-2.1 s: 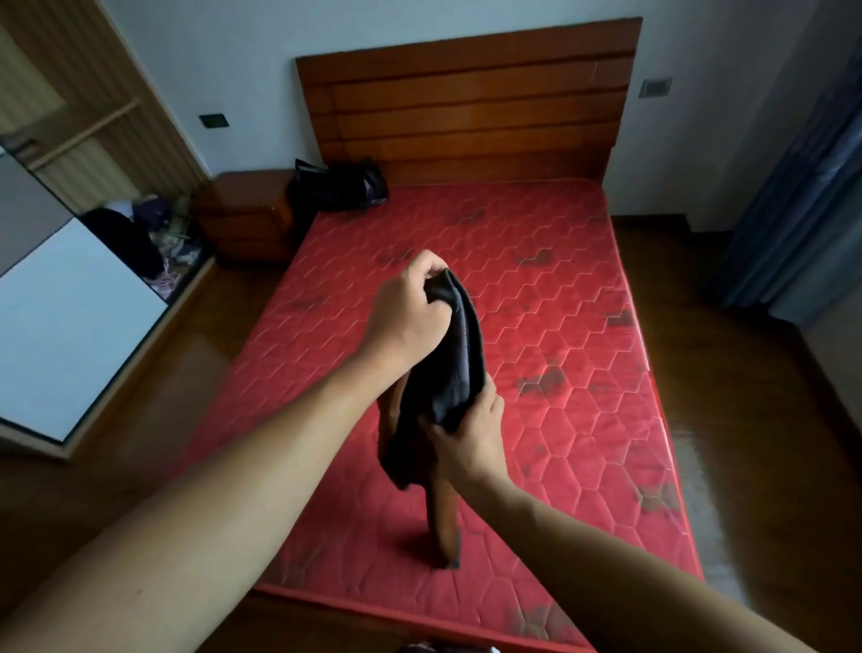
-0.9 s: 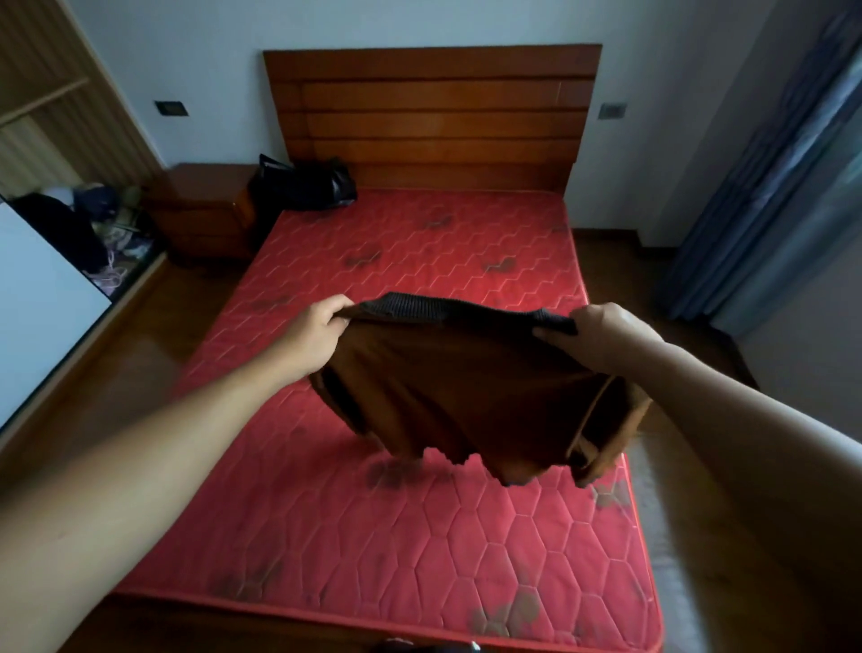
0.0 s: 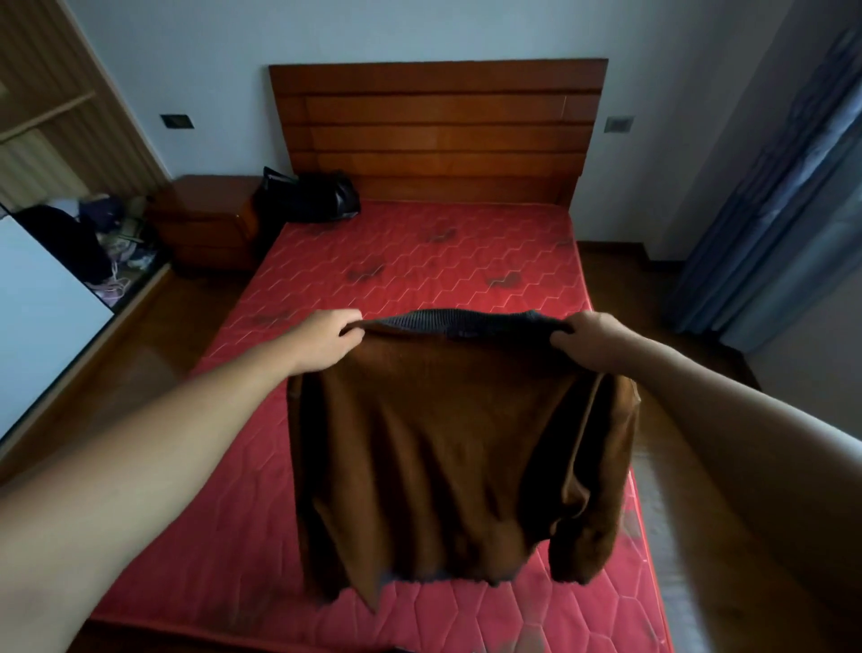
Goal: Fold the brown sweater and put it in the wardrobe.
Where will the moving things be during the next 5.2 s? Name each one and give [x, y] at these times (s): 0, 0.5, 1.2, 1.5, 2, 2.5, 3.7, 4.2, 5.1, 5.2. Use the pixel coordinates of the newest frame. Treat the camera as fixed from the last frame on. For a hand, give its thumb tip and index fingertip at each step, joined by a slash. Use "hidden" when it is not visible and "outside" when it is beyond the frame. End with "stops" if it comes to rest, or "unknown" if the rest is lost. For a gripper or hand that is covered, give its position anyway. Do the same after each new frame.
brown sweater with blue-grey trim: [458, 451] [471, 233] [468, 444] [465, 463] [466, 475] [470, 474] [471, 469] [467, 469] [467, 478] [468, 477]
left hand: [362, 331]/[351, 345] [365, 139]/[364, 150] [393, 523]/[403, 522] [398, 588]/[405, 590] [419, 490]/[434, 476] [425, 418]/[432, 398] [429, 388]/[421, 373] [402, 432]/[399, 421] [379, 468]/[384, 464] [379, 468]/[382, 463]
right hand: [552, 337]/[563, 342] [581, 136]/[598, 138] [517, 536]/[502, 526] [509, 606]/[495, 595] [520, 491]/[515, 475] [511, 422]/[508, 410] [506, 390]/[518, 375] [539, 429]/[547, 424] [554, 473]/[556, 479] [556, 472]/[562, 480]

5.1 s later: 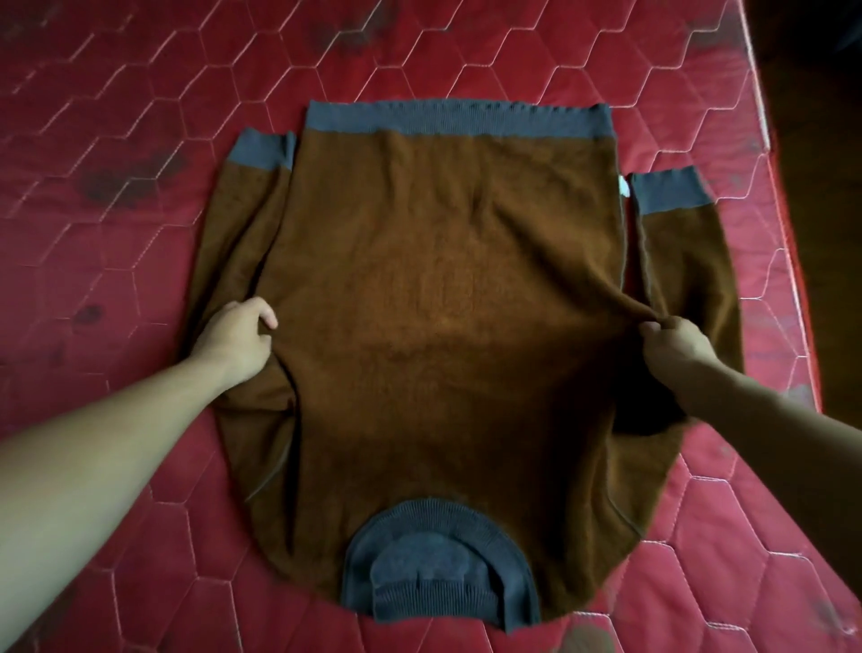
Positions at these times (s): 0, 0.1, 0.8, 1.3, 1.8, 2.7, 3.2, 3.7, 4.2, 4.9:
brown sweater with blue-grey trim: [455, 343] [457, 342] [451, 346] [447, 354] [448, 397] [443, 397] [455, 374] [490, 394] [425, 377] [424, 387]
left hand: [266, 338]/[274, 329] [267, 337]/[271, 326] [279, 346]/[276, 323] [357, 639]/[354, 547] [301, 642]/[326, 632] [434, 613]/[439, 532] [716, 533]/[719, 467] [710, 472]/[705, 412] [432, 370]/[461, 387] [400, 365]/[433, 313]
right hand: [646, 323]/[642, 334] [649, 322]/[654, 335] [631, 345]/[654, 326] [556, 627]/[548, 549] outside/[549, 635] [710, 562]/[708, 538] [735, 433]/[732, 433] [855, 481]/[827, 450] [554, 498]/[538, 454] [614, 432]/[620, 420]

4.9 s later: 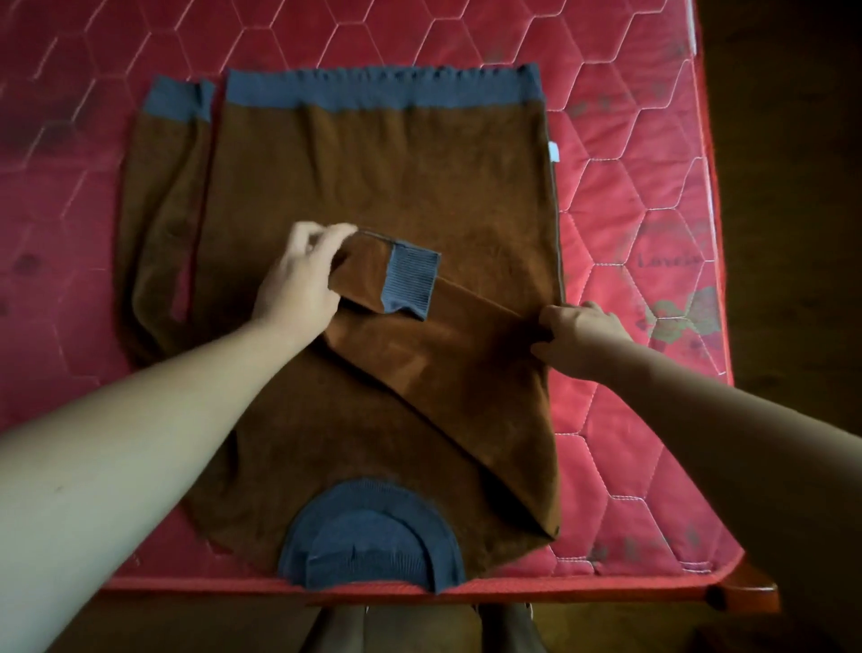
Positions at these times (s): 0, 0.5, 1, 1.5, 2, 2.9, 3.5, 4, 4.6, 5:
brown sweater with blue-grey trim: [364, 316] [378, 318] [383, 325] [381, 304] [364, 314] [370, 305] [370, 305] [357, 301] [429, 295] [425, 304]
left hand: [325, 290]/[352, 238] [257, 293]/[246, 286] [291, 224]/[288, 174] [428, 137]/[422, 102] [453, 322]/[446, 284] [408, 465]/[409, 438] [202, 423]/[167, 414] [181, 451]/[162, 418] [259, 448]/[255, 429] [225, 305]/[230, 302]
right hand: [534, 342]/[542, 331] [529, 321]/[536, 315] [501, 333]/[528, 344] [531, 303]/[539, 303] [547, 336]/[552, 314] [497, 450]/[484, 379] [179, 329]/[131, 314] [117, 310]/[110, 309] [343, 329]/[321, 310] [302, 255]/[272, 221]

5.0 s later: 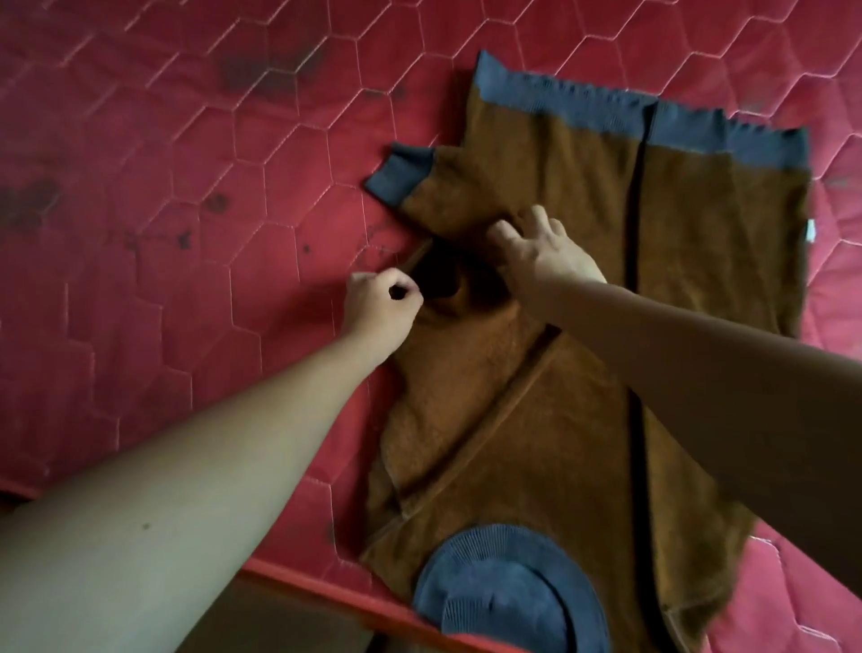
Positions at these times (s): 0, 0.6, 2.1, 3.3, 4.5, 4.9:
brown sweater with blue-grey trim: [586, 343] [591, 335] [554, 339] stops
left hand: [415, 297]/[421, 295] [412, 269]/[436, 239] [479, 325]/[480, 274] [368, 499]/[413, 448] [412, 618]/[436, 520] unknown
right hand: [511, 267]/[491, 223] [557, 192]/[568, 122] [559, 332]/[579, 278] [686, 623]/[680, 544] outside/[606, 575] unknown

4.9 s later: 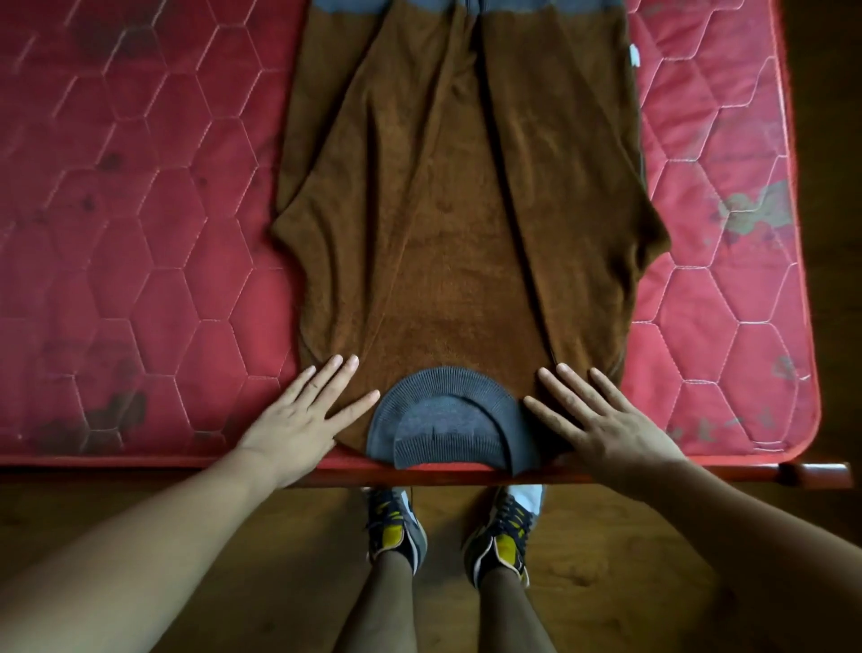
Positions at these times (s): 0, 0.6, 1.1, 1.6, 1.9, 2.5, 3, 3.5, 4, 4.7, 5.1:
brown sweater with blue-grey trim: [465, 229] [463, 221] [463, 180] [472, 167] [473, 116] [471, 129] [466, 112] [466, 112] [466, 112] [466, 174] [468, 197]

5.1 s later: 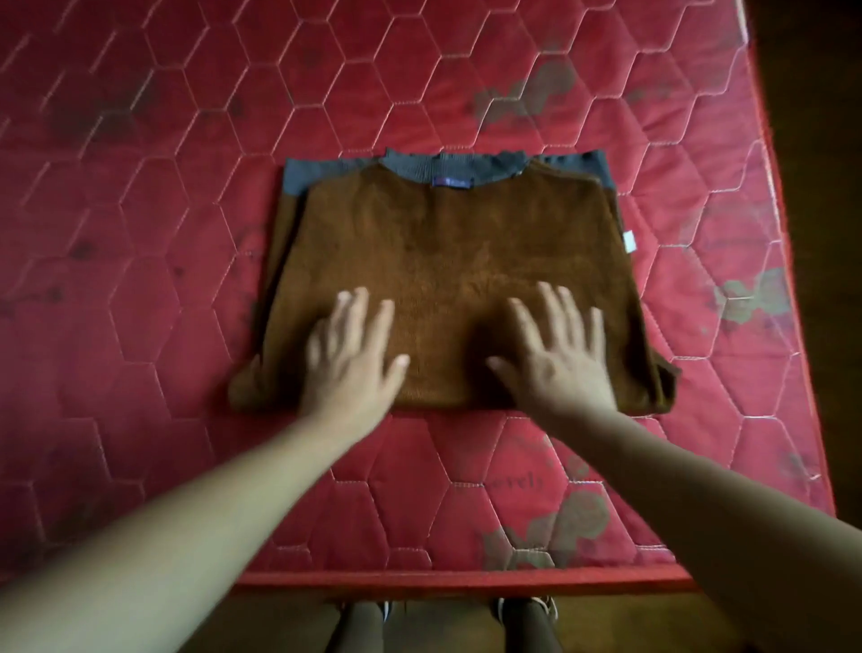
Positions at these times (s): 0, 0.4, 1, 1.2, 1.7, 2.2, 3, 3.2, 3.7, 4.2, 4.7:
brown sweater with blue-grey trim: [451, 285] [451, 285] [451, 285] [451, 285] [457, 290] [518, 272] [543, 282] stops
left hand: [400, 360]/[384, 305] [395, 372]/[395, 322] [420, 221]/[421, 181] [415, 218]/[418, 178] [313, 318]/[258, 285] [490, 275]/[476, 208] [526, 292]/[532, 238] [516, 277]/[511, 226] [511, 212]/[495, 159] [526, 342]/[515, 289] [514, 349]/[500, 296]
right hand: [496, 358]/[520, 302] [498, 374]/[505, 318] [474, 214]/[495, 167] [473, 212]/[494, 168] [446, 364]/[446, 307] [505, 210]/[480, 249] [591, 294]/[607, 241] [550, 307]/[569, 257] [533, 226]/[547, 177] [559, 335]/[560, 284] [565, 330]/[583, 273]

